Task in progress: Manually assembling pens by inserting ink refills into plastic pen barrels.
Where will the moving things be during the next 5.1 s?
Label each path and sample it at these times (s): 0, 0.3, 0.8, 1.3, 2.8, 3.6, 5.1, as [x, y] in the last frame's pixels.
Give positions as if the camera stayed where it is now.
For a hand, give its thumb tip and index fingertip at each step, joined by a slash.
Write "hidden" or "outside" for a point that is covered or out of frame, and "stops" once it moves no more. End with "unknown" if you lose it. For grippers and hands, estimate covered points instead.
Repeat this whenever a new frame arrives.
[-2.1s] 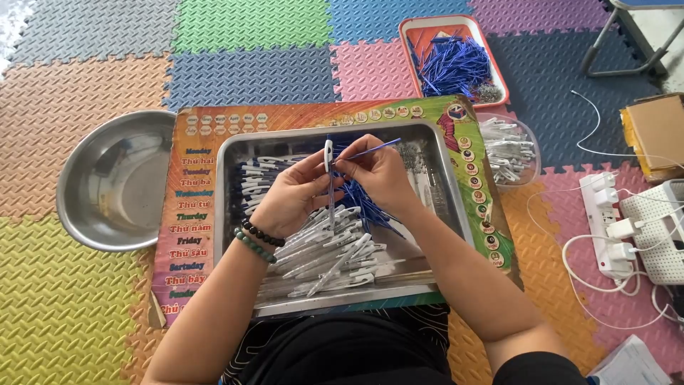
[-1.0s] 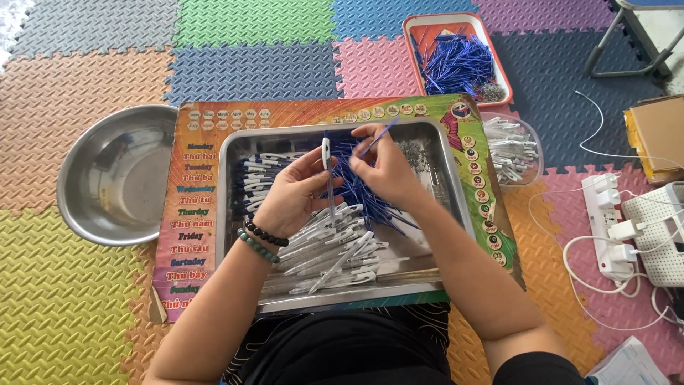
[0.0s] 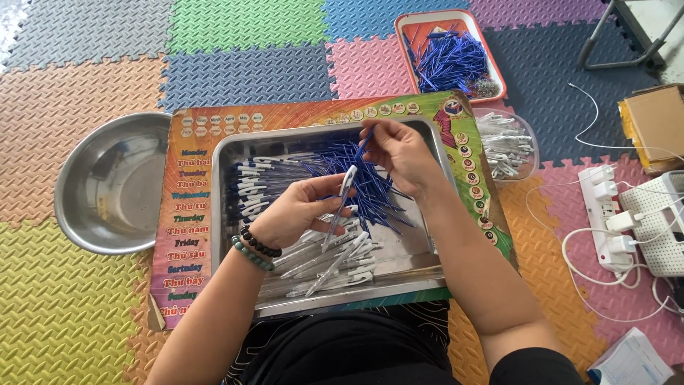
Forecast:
clear pen barrel with white clip: [340, 205] [335, 206] [317, 184] [313, 197] hidden hidden hidden
blue ink refill: hidden hidden hidden [352, 146] [417, 105] [370, 136] [361, 147]
left hand: [341, 202]/[347, 174] [335, 192]/[342, 164] [317, 173]/[329, 169] [317, 177]/[327, 167] [257, 229]/[258, 228] [322, 177]/[316, 141] [330, 182]/[320, 148]
right hand: [377, 123]/[365, 122] [358, 148]/[354, 145] [344, 156]/[329, 166] [351, 150]/[338, 150] [401, 119]/[403, 118] [340, 155]/[347, 146] [355, 183]/[355, 138]

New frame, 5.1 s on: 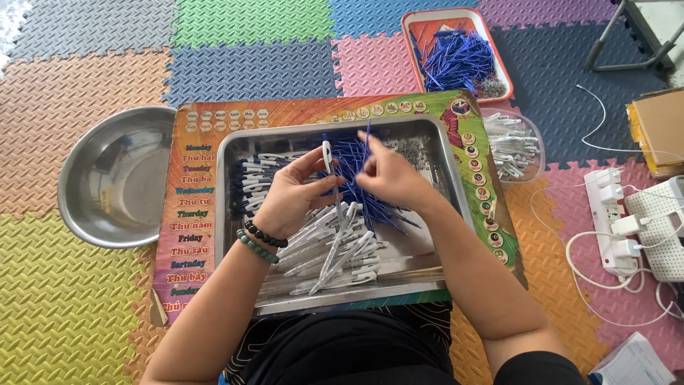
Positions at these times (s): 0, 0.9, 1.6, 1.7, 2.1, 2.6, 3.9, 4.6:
clear pen barrel with white clip: [332, 180] [352, 206] [334, 204] [331, 191] [312, 197] [315, 209] [298, 203] [298, 203]
blue ink refill: hidden hidden hidden hidden [351, 158] [370, 141] [439, 103] [431, 111]
blue pen push button: [325, 137] [364, 152] hidden hidden hidden hidden hidden hidden
left hand: [335, 179]/[325, 145] [355, 209]/[358, 175] [333, 179]/[340, 160] [329, 172]/[339, 161] [323, 173]/[334, 165] [327, 179]/[340, 168] [259, 213]/[277, 204] [247, 205]/[252, 198]
right hand: [360, 181]/[361, 135] [370, 134]/[359, 137] [360, 143]/[343, 148] [353, 147]/[334, 158] [367, 137]/[358, 133] [367, 141]/[355, 140] [431, 101]/[417, 117] [438, 95]/[406, 116]

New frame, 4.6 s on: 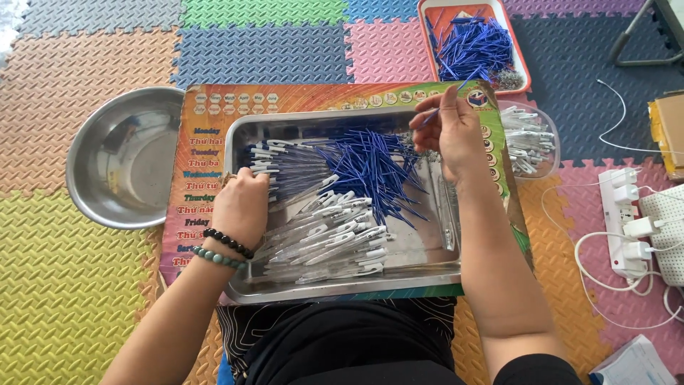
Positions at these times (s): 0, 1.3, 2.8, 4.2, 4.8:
clear pen barrel with white clip: hidden [336, 173] [336, 176] [345, 191] [344, 194]
blue ink refill: [447, 103] [393, 122] [378, 130] hidden hidden
blue pen push button: hidden [336, 126] [335, 130] [363, 150] [381, 129]
left hand: [253, 193]/[259, 187] [336, 166]/[338, 145] [332, 169]/[336, 148] [348, 189]/[353, 164] [348, 192]/[352, 163]
right hand: [454, 86]/[420, 107] [361, 141]/[365, 134] [362, 159]/[360, 124] [367, 139]/[365, 141] [389, 118]/[384, 104]

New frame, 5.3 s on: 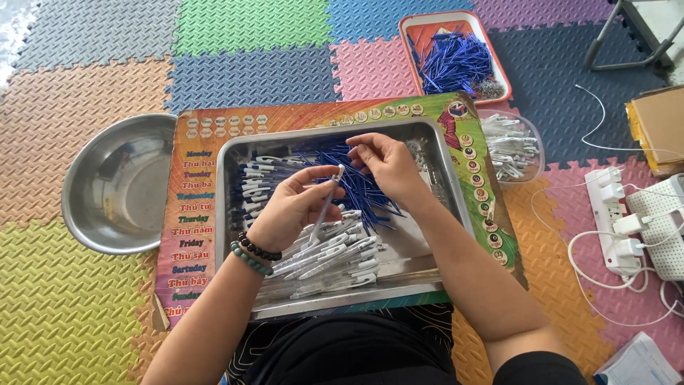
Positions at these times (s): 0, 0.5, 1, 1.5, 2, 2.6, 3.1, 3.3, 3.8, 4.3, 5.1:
clear pen barrel with white clip: [327, 203] [316, 193] [311, 198] [314, 187] [313, 177] [295, 211] [295, 211] [295, 211] hidden hidden hidden
clear pen barrel with white clip: hidden hidden hidden hidden hidden hidden [274, 174] [281, 165] [306, 176] [328, 188] [329, 187]
blue ink refill: hidden hidden [357, 147] [351, 158] [368, 140] [390, 117] [353, 142] [351, 139] [392, 120] [370, 142] [361, 154]
blue pen push button: hidden hidden hidden hidden hidden hidden hidden hidden [278, 141] [323, 143] [324, 142]
left hand: [328, 184]/[333, 168] [319, 179]/[327, 172] [315, 180]/[325, 174] [318, 173]/[327, 171] [308, 193]/[306, 155] [242, 194]/[250, 190] [245, 197]/[252, 190] [253, 193]/[252, 184] [286, 149]/[292, 141] [316, 170]/[323, 155] [328, 182]/[326, 150]
right hand: [359, 146]/[349, 143] [344, 165]/[332, 167] [356, 149]/[343, 149] [355, 150]/[349, 159] [392, 120]/[383, 123] [387, 134]/[385, 139] [351, 155]/[353, 153] [350, 149]/[350, 152] [368, 139]/[367, 133] [341, 162]/[342, 155] [333, 172]/[336, 165]

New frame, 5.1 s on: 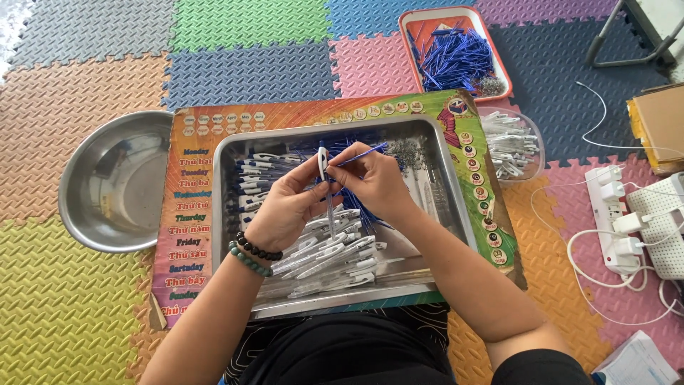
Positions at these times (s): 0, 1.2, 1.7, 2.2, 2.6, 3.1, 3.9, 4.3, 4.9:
clear pen barrel with white clip: [327, 189] [339, 203] [338, 211] [320, 211] [305, 192] [299, 198] [292, 214] stops
blue ink refill: hidden hidden hidden hidden hidden [347, 155] [405, 118] [418, 115] [415, 113]
blue pen push button: [322, 143] [350, 162] [363, 149] hidden hidden hidden hidden hidden hidden
left hand: [325, 185]/[323, 152] [340, 203]/[342, 174] [339, 210]/[345, 183] [322, 184]/[329, 167] [313, 175]/[324, 170] [309, 175]/[322, 167] [303, 226]/[307, 217] [245, 203]/[253, 200] [246, 205]/[246, 197]
right hand: [330, 174]/[333, 167] [346, 154]/[353, 167] [374, 133]/[365, 122] [352, 143]/[343, 144] [337, 169]/[325, 167] [347, 155]/[332, 157] [391, 127]/[396, 132] [410, 124]/[411, 136] [399, 122]/[402, 131]

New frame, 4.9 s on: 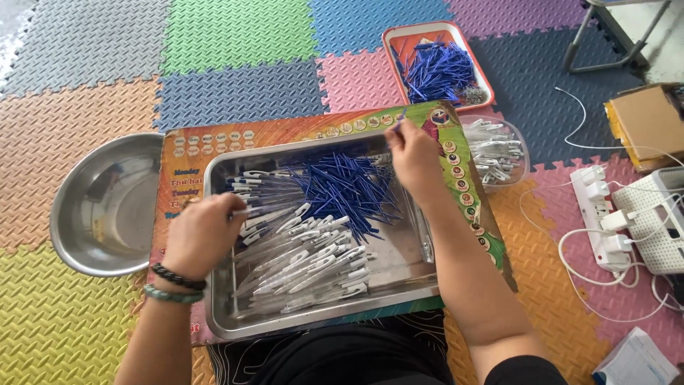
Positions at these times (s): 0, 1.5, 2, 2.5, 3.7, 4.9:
clear pen barrel with white clip: [256, 210] [320, 187] [324, 188] [324, 186] [320, 194] [313, 218]
blue ink refill: [401, 120] [355, 144] [356, 150] [355, 150] hidden hidden
blue pen push button: hidden [315, 146] [316, 145] [314, 144] [321, 149] [369, 144]
left hand: [239, 217]/[239, 209] [319, 189]/[316, 164] [323, 189]/[321, 160] [323, 188]/[319, 158] [320, 192]/[321, 168] [312, 224]/[323, 182]
right hand: [386, 129]/[389, 138] [327, 167]/[333, 160] [327, 172]/[336, 162] [325, 171]/[334, 161] [339, 150]/[335, 158] [385, 123]/[378, 125]

